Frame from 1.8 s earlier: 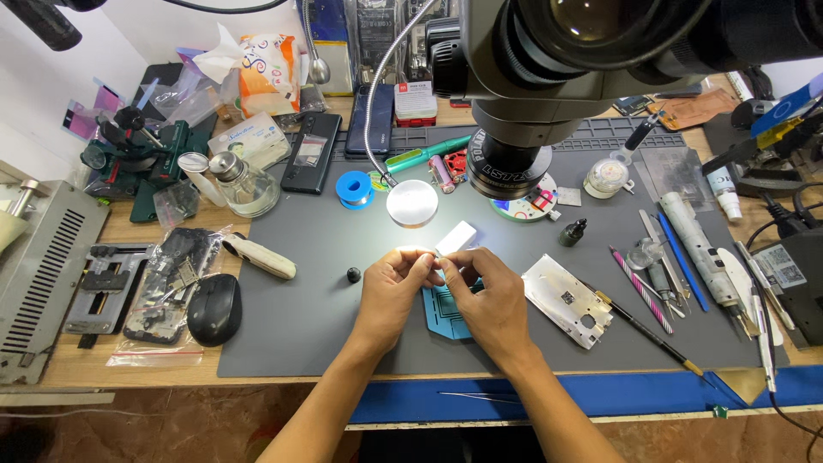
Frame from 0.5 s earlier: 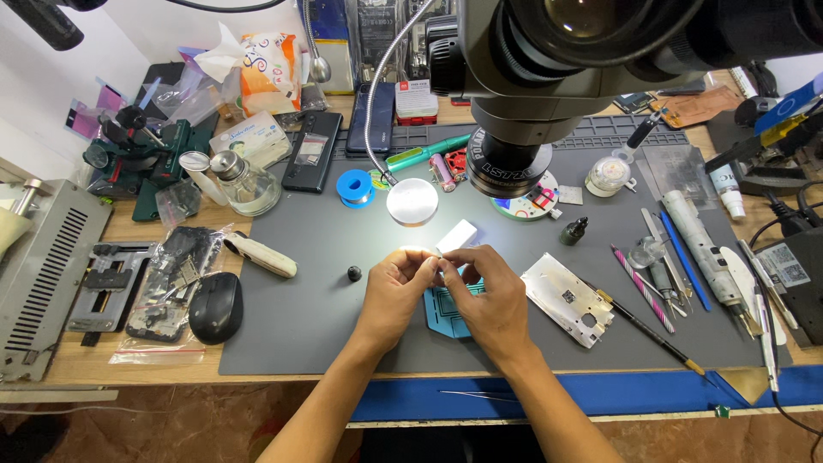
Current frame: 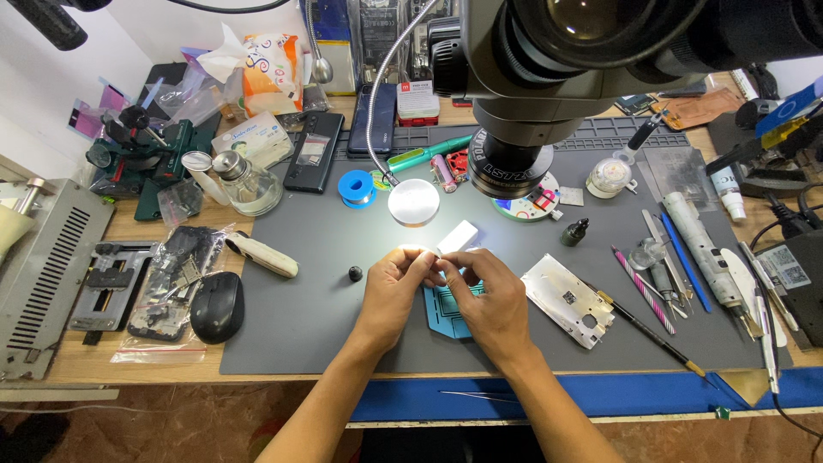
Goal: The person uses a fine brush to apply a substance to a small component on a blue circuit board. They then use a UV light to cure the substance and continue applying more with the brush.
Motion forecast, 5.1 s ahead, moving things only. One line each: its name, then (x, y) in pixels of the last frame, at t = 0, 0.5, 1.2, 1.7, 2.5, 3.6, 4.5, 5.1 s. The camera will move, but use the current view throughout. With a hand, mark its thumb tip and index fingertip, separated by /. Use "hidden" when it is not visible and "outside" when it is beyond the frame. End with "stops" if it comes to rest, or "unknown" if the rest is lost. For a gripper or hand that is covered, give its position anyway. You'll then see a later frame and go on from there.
black and gold double-ended fine tool: (651, 334) (651, 334) (651, 334) (651, 334) (651, 334) (716, 339) (618, 318) (617, 324)
left hand: (428, 254)/(437, 257) (429, 255)/(437, 257) (434, 257)/(441, 255) (436, 260)/(440, 254) (436, 261)/(435, 257) (434, 270)/(434, 267) stops
right hand: (443, 265)/(444, 255) (444, 266)/(445, 255) (446, 265)/(448, 256) (447, 264)/(448, 256) (480, 262)/(476, 258) (707, 333)/(723, 330) (601, 316)/(619, 313) (605, 321)/(603, 312)

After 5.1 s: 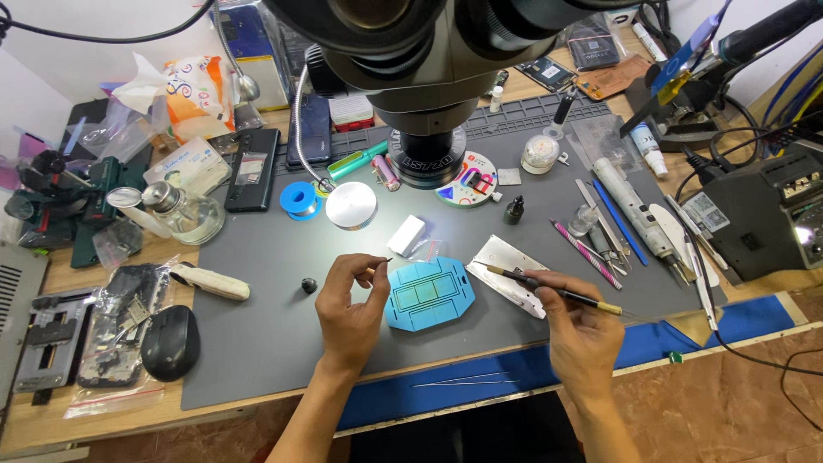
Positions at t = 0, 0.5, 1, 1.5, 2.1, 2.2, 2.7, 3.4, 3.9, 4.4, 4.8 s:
black and gold double-ended fine tool: (556, 289) (469, 288) (463, 303) stops
right hand: (542, 288)/(541, 280) (448, 293)/(456, 280) (443, 302)/(451, 291) stops

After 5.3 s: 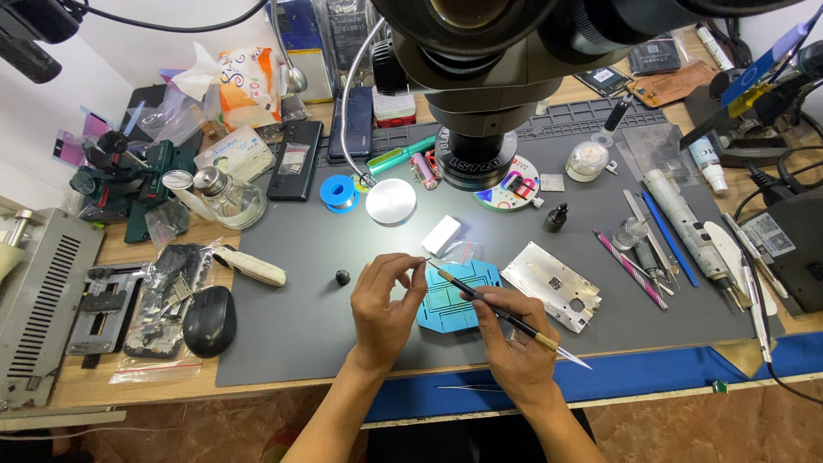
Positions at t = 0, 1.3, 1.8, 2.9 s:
right hand: (477, 307)/(489, 295) (495, 333)/(497, 315) (463, 355)/(497, 299) (483, 384)/(493, 314)

